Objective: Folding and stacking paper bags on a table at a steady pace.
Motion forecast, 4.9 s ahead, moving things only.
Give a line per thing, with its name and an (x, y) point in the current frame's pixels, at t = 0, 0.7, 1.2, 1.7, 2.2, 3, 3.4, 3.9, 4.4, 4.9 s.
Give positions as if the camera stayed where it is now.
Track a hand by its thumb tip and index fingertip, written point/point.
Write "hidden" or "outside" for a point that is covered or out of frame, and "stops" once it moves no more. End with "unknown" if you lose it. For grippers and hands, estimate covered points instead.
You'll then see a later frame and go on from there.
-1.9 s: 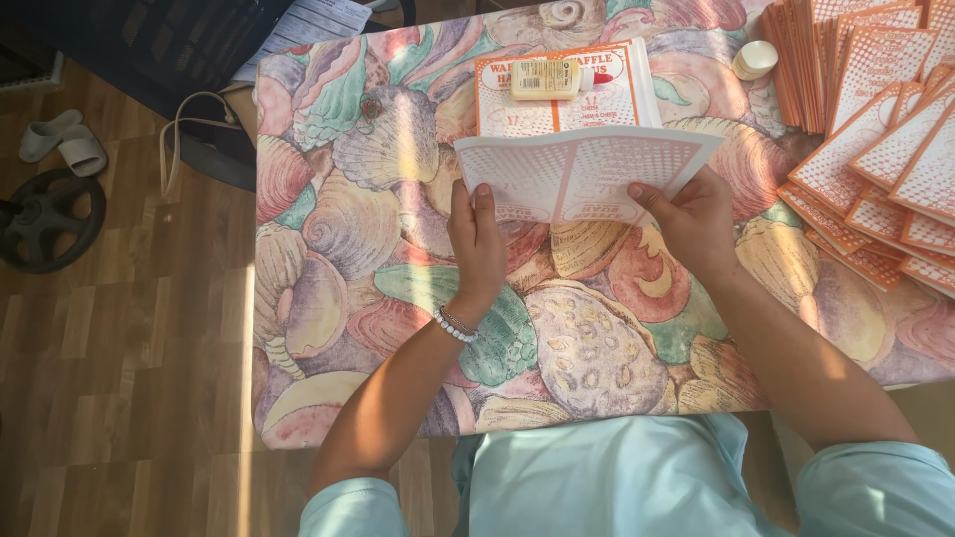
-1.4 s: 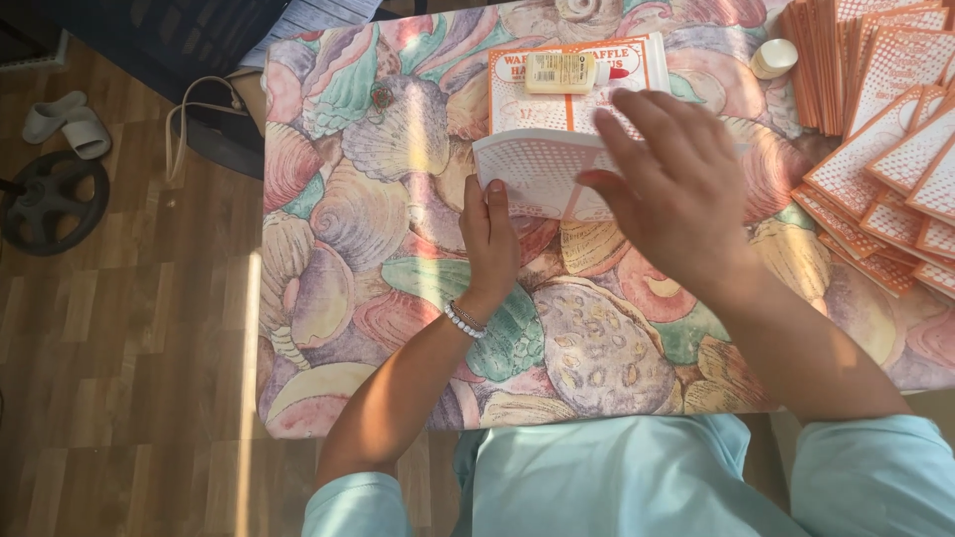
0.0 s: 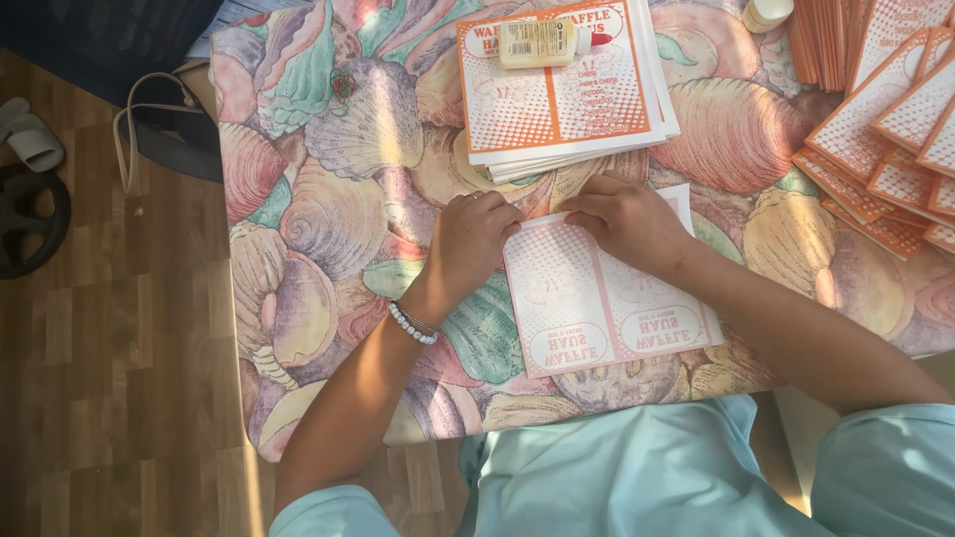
left hand: (521, 223)/(519, 226) (506, 228)/(507, 228) (518, 237)/(527, 236) (517, 238)/(529, 234) (520, 240)/(513, 240) (530, 262)/(545, 227) (536, 262)/(557, 227) (542, 253)/(572, 222) (550, 250)/(578, 222) (561, 249)/(585, 212)
right hand: (569, 215)/(564, 208) (598, 219)/(583, 218) (592, 232)/(584, 228) (598, 235)/(565, 227) (601, 234)/(558, 226) (602, 230)/(587, 224) (618, 223)/(602, 221) (644, 223)/(615, 217) (647, 224)/(612, 219) (666, 219)/(641, 215)

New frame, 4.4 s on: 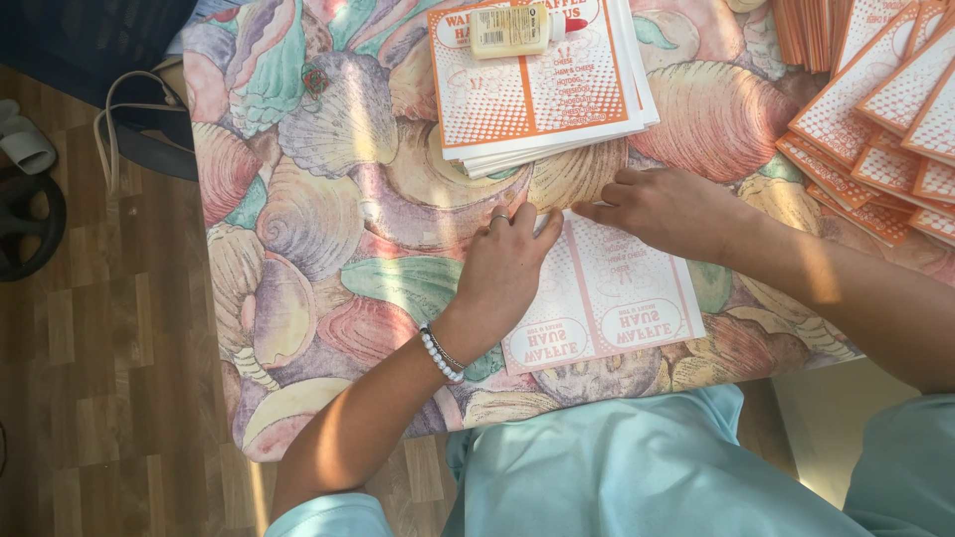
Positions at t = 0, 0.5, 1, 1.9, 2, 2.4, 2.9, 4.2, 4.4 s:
left hand: (526, 243)/(555, 213) (538, 242)/(562, 203) (546, 243)/(572, 203) (508, 256)/(523, 224) (509, 255)/(530, 225) (503, 255)/(515, 228) (596, 250)/(590, 202) (534, 272)/(537, 244) (457, 247)/(475, 249)
right hand: (625, 214)/(590, 210) (646, 208)/(620, 204) (637, 205)/(627, 208) (653, 207)/(648, 208) (608, 217)/(604, 219) (656, 205)/(657, 208) (685, 182)/(674, 177) (495, 160)/(501, 164) (499, 191)/(493, 184)

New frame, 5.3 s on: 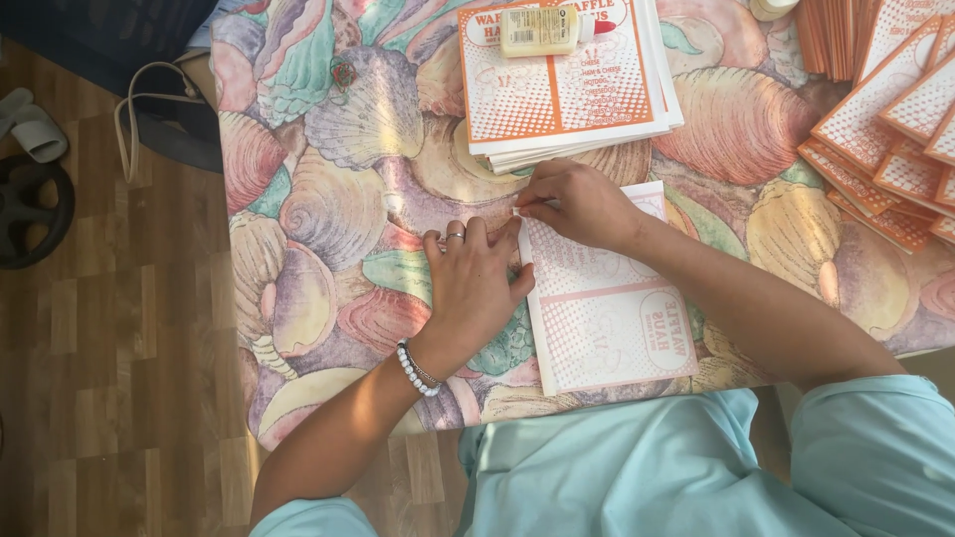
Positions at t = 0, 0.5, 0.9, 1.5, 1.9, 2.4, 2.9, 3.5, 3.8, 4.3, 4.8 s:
left hand: (529, 267)/(515, 223) (526, 268)/(513, 212) (528, 267)/(515, 220) (528, 267)/(512, 213) (528, 268)/(516, 213) (525, 264)/(525, 198) (529, 261)/(546, 213) (532, 259)/(555, 210) (534, 256)/(560, 212) (534, 254)/(560, 205) (546, 249)/(563, 213)
right hand: (520, 211)/(518, 202) (537, 225)/(532, 225) (557, 223)/(558, 223) (554, 224)/(556, 224) (553, 223)/(555, 223) (552, 223)/(546, 221) (650, 199)/(631, 203) (647, 217)/(628, 211) (644, 218)/(615, 206) (646, 221)/(612, 210) (647, 216)/(617, 203)

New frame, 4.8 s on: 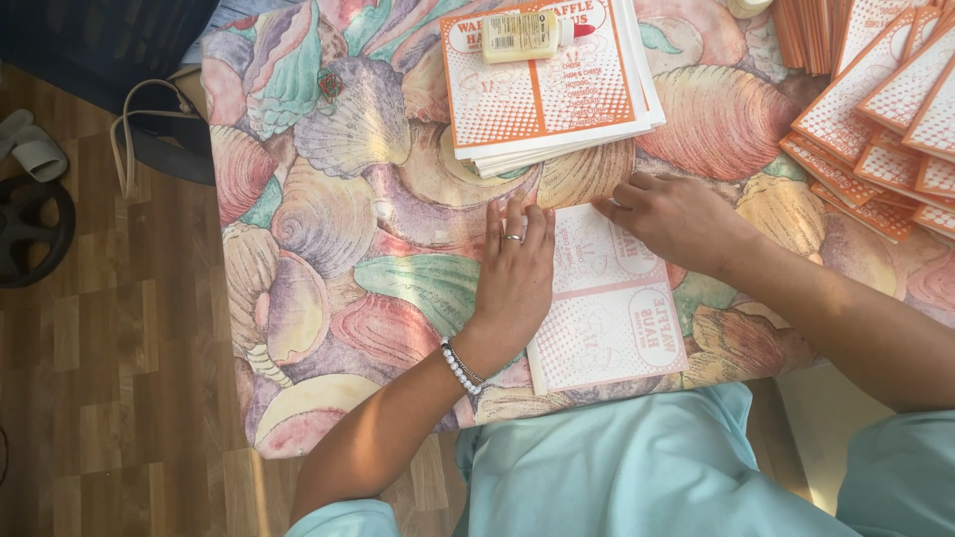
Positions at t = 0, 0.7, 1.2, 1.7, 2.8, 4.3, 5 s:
orange and white printed paper bag sheet: (600, 289) (600, 288) (598, 288) (598, 291) (602, 289) (617, 181) (582, 228)
left hand: (533, 251)/(549, 214) (536, 252)/(560, 209) (535, 243)/(567, 210) (536, 242)/(546, 221) (541, 239)/(528, 225) (528, 193)/(535, 182) (516, 185)/(510, 161)
right hand: (631, 215)/(602, 203) (628, 211)/(605, 206) (639, 207)/(622, 206) (590, 230)/(586, 229) (632, 199)/(639, 169) (657, 182)/(663, 138) (707, 226)/(689, 120)

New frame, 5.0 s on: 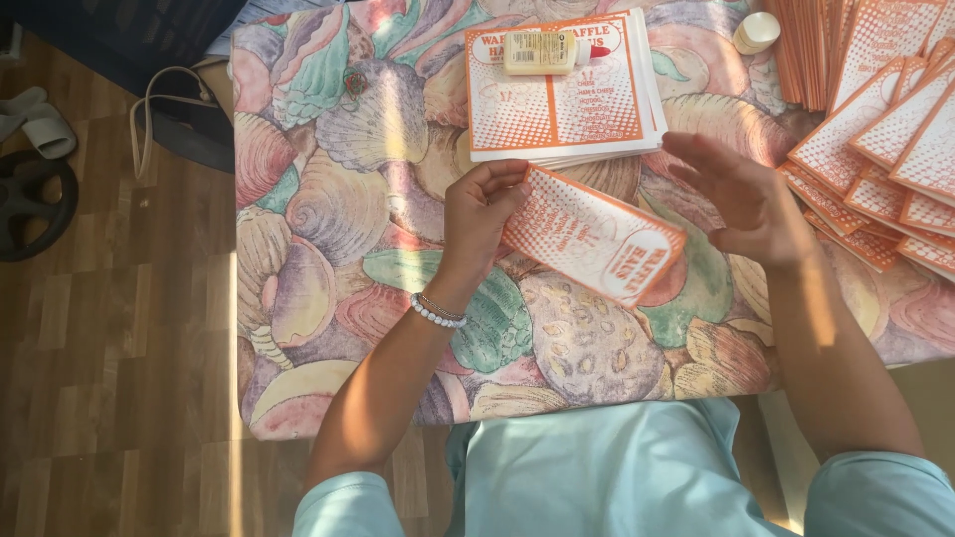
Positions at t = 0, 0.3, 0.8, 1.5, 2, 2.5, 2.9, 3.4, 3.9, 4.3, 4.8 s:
orange and white printed paper bag sheet: (589, 234) (597, 254) (609, 225) (596, 242) (583, 255) (575, 249) (556, 268) (566, 250) (580, 264) (610, 262) (612, 266)
left hand: (530, 188)/(526, 166) (593, 194)/(613, 175) (563, 212)/(557, 183) (552, 218)/(549, 202) (550, 216)/(544, 206) (553, 225)/(553, 219) (541, 233)/(538, 228) (532, 222)/(527, 214) (543, 231)/(534, 223) (549, 223)/(549, 214) (554, 220)/(553, 213)
right hand: (707, 239)/(697, 138) (598, 229)/(623, 114) (612, 216)/(624, 154) (600, 237)/(603, 210) (615, 238)/(639, 169) (621, 245)/(643, 224) (603, 279)/(633, 263) (634, 222)/(634, 208) (654, 225)/(656, 209) (654, 194)/(665, 179) (643, 177)/(649, 172)

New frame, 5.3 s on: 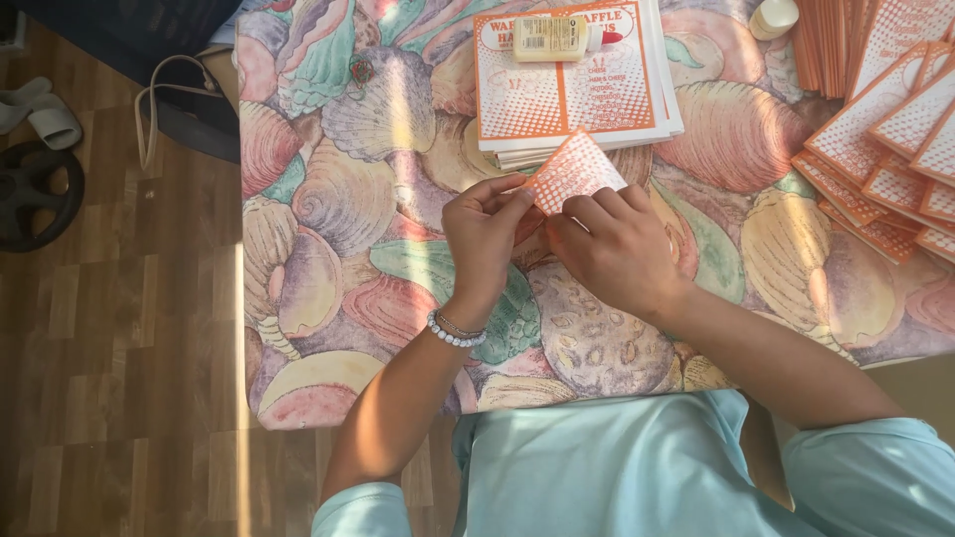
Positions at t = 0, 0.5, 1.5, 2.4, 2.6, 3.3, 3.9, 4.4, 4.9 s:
orange and white printed paper bag sheet: (604, 209) (613, 236) (608, 234) (598, 235) (608, 233) (607, 230) (613, 235) (656, 232) (774, 129)
left hand: (532, 192)/(528, 177) (555, 249)/(565, 224) (556, 274)/(576, 221) (555, 275)/(574, 221) (555, 275)/(573, 221) (559, 279)/(563, 221) (569, 245)/(560, 224) (618, 208)/(607, 204) (673, 163)/(659, 165)
right hand: (555, 223)/(562, 224) (587, 284)/(592, 281) (643, 273)/(625, 273) (614, 208)/(604, 205) (688, 197)/(672, 183) (644, 240)/(619, 220) (681, 205)/(669, 194) (646, 198)/(665, 196) (791, 175)/(821, 92)

